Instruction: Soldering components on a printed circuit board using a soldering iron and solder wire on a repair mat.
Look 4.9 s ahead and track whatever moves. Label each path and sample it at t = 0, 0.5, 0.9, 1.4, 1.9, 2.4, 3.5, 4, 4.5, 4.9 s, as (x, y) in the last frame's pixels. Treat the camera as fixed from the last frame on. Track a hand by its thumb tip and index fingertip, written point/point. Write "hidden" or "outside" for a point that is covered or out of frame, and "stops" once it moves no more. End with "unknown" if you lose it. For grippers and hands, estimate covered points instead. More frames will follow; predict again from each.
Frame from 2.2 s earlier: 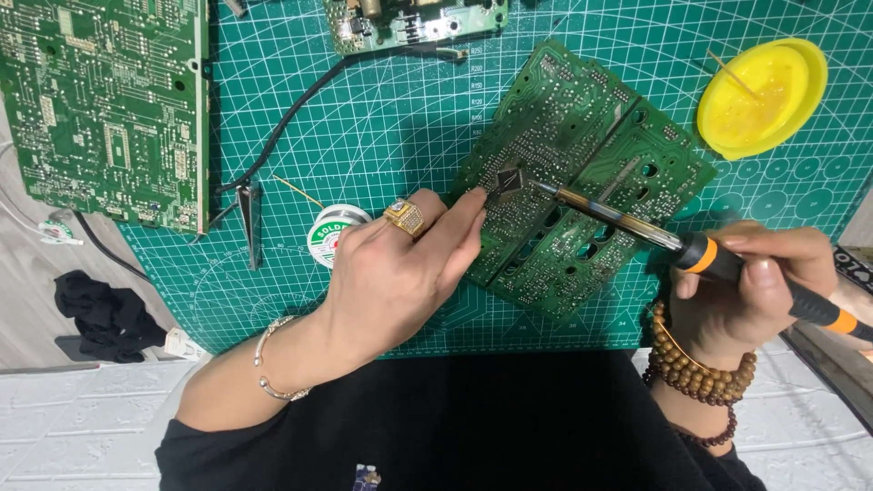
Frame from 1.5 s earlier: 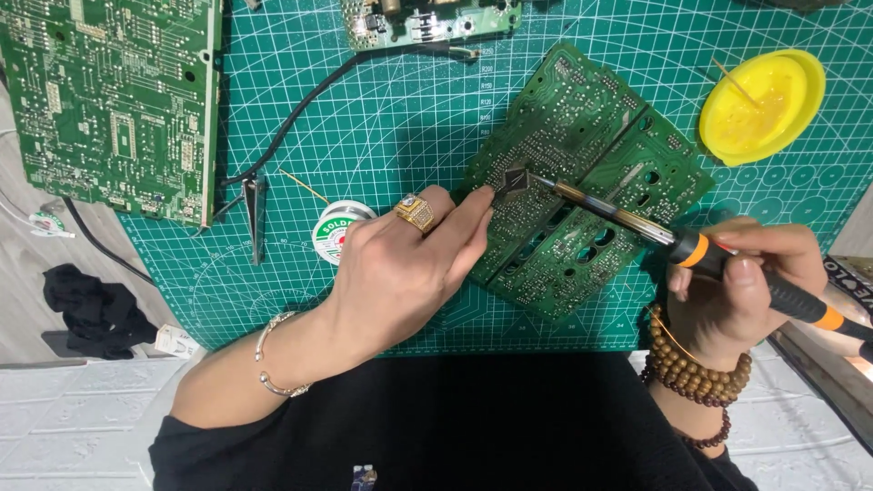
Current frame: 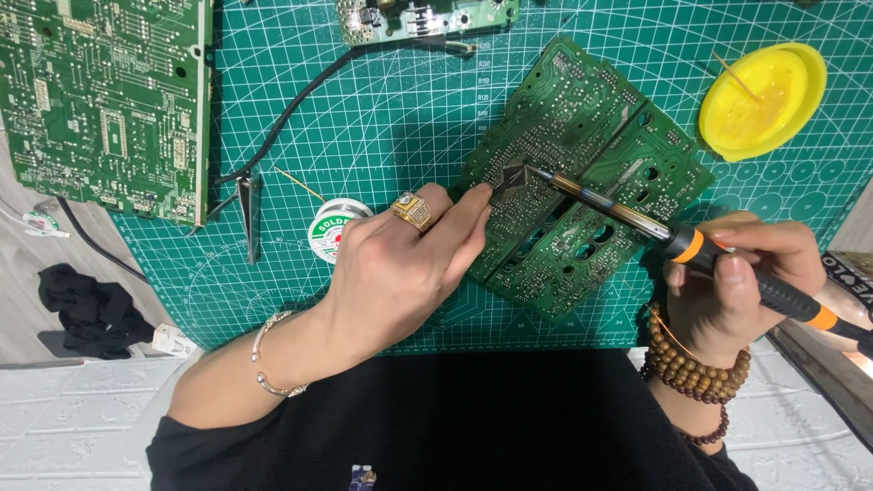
black and orange soldering iron: (693, 248) (691, 248) (691, 247) (696, 248) (695, 247) (690, 245) (698, 242) (764, 213) (795, 190) (819, 184)
black tweezers: (498, 188) (499, 187) (502, 184) (503, 184) (503, 185) (502, 183) (501, 182) (511, 158) (519, 138) (528, 127)
left hand: (479, 206)/(481, 186) (478, 207)/(483, 182) (483, 205)/(488, 181) (483, 207)/(488, 181) (481, 210)/(487, 186) (479, 208)/(485, 181) (478, 208)/(484, 181) (484, 192)/(502, 149) (495, 162)/(495, 138) (504, 154)/(505, 125)
right hand: (728, 260)/(730, 241) (726, 259)/(732, 240) (722, 256)/(730, 236) (730, 257)/(734, 242) (730, 259)/(735, 238) (715, 260)/(729, 238) (715, 267)/(728, 235) (831, 242)/(803, 200) outside/(813, 165) outside/(849, 144)

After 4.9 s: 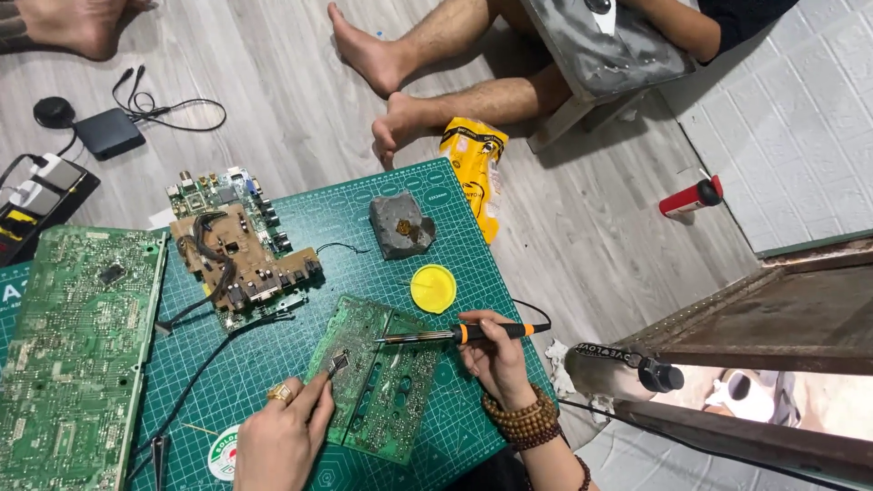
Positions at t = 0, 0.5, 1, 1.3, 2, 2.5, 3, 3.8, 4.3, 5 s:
black and orange soldering iron: (467, 333) (463, 333) (473, 327) (471, 314) (466, 304) (462, 298) (463, 314) (462, 318) (467, 321) (459, 329)
black tweezers: (330, 374) (330, 373) (324, 377) (316, 387) (297, 410) (316, 394) (334, 379) stops
left hand: (322, 393)/(318, 378) (325, 393)/(320, 378) (319, 395)/(319, 374) (305, 419)/(304, 409) (292, 422)/(295, 416) (319, 412)/(316, 406) (330, 402)/(326, 385) (331, 402)/(326, 387) (331, 401)/(327, 385) (324, 397)/(325, 383)
right hand: (485, 322)/(463, 315) (483, 320)/(462, 319) (490, 314)/(469, 310) (490, 302)/(472, 297) unknown

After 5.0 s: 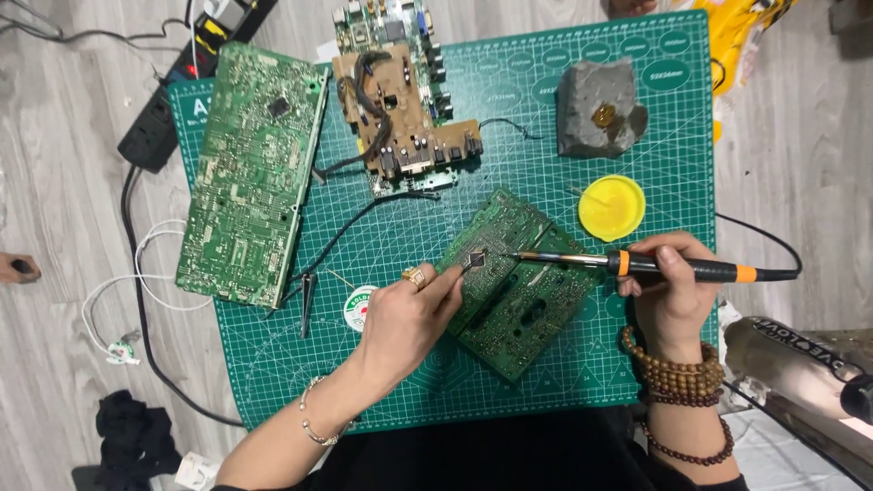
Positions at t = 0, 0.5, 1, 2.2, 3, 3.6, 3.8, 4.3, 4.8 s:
black and orange soldering iron: (630, 265) (618, 265) (612, 269) (604, 271) (608, 272) (616, 268) (626, 266) (646, 256) (666, 257)
black tweezers: (465, 267) (465, 262) (461, 257) (457, 256) (456, 256) hidden hidden hidden (451, 257)
left hand: (454, 281)/(459, 268) (453, 278)/(456, 261) (448, 273)/(449, 257) (445, 269)/(448, 256) (445, 269)/(447, 255) (445, 268)/(444, 252) (435, 258)/(434, 244) (474, 274)/(442, 246) (474, 275)/(445, 266)
right hand: (666, 250)/(646, 251) (647, 254)/(629, 254) (643, 259)/(629, 255) (638, 262)/(622, 260) (647, 261)/(631, 260) (662, 256)/(638, 255) (672, 259)/(647, 254) (693, 257)/(671, 252) (714, 258)/(688, 253)

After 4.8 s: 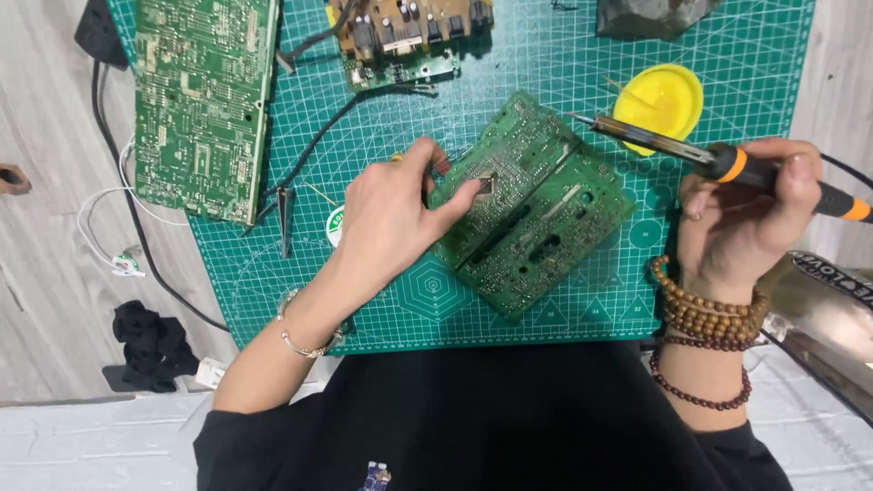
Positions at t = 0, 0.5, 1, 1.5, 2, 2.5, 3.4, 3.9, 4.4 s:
black and orange soldering iron: (730, 164) (718, 168) (728, 162) (774, 155) (802, 161) outside (865, 146) outside (845, 164)
dark green circuit board with slots: (529, 205) (527, 204) (527, 201) (512, 200) (523, 242) (607, 347) (486, 207) (504, 207) (499, 214)
black tweezers: (445, 162) (444, 165) (445, 164) (416, 192) (336, 382) outside (385, 285) (410, 284) (304, 306)
left hand: (474, 186)/(438, 174) (475, 182)/(433, 177) (474, 180)/(434, 175) (438, 200)/(423, 204) (370, 378)/(367, 374) outside (395, 287)/(404, 284) (425, 283)/(426, 268) (322, 302)/(317, 276)
right hand: (802, 165)/(763, 157) (798, 172)/(758, 162) (803, 164)/(764, 155) (859, 154)/(806, 146) outside/(823, 153) (863, 169)/(817, 160) outside outside outside

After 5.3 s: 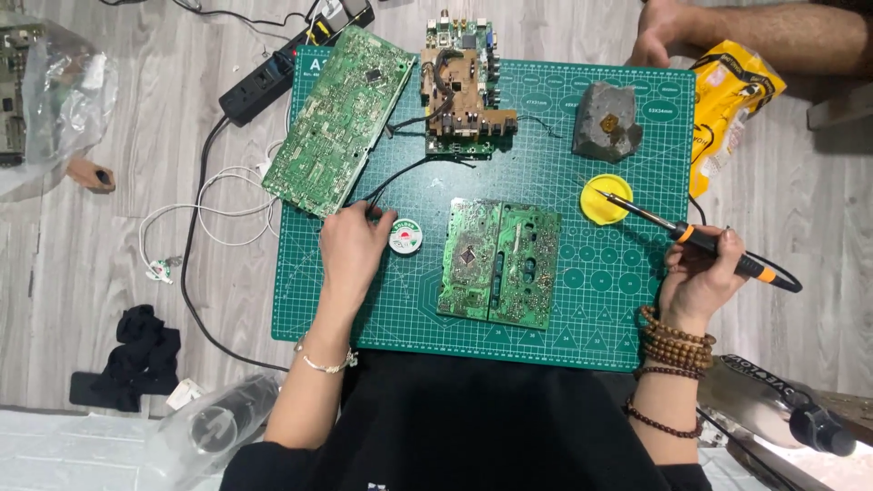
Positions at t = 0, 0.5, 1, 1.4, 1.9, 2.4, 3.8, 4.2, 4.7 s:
black and orange soldering iron: (693, 236) (702, 235) (714, 236) (726, 238) (725, 242) (727, 236) (727, 161) stops
black tweezers: (374, 203) (394, 185) (497, 179) (587, 165) (577, 166) (583, 165) (479, 158) (458, 163) (453, 164)
thin wooden toothpick: hidden hidden hidden (629, 186) (641, 189) (640, 181) (503, 166) stops
left hand: (391, 215)/(374, 221) (403, 206)/(396, 206) (523, 199)/(525, 191) (619, 198)/(608, 187) (617, 194)/(600, 189) (618, 193)/(602, 187) (480, 165)/(477, 157) (449, 170)/(459, 160) (444, 173)/(452, 159)
right hand: (734, 235)/(709, 232) (744, 234)/(717, 231) (763, 237)/(732, 231) (778, 238)/(737, 231) (773, 241)/(736, 234) (775, 238)/(741, 229) (757, 161)/(735, 157) stops

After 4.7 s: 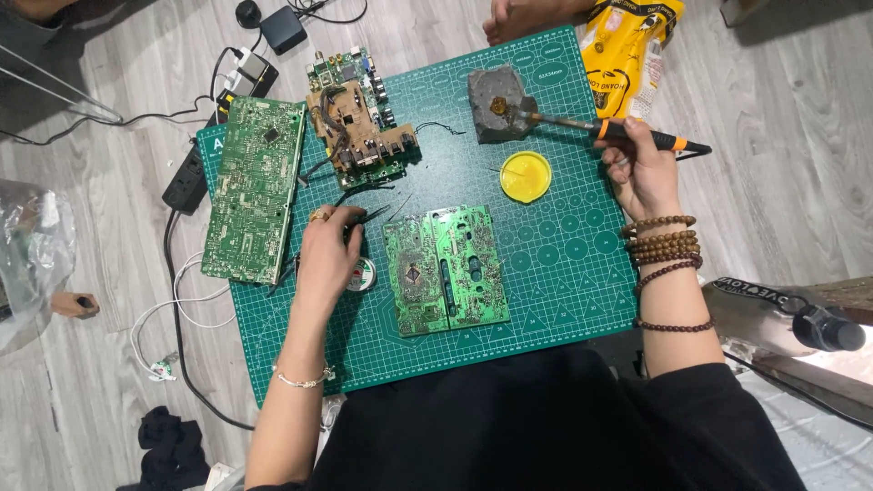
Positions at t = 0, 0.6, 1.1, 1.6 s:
left hand: (358, 229)/(363, 214) (357, 232)/(356, 218) (348, 275)/(353, 260) (421, 414)/(407, 423)

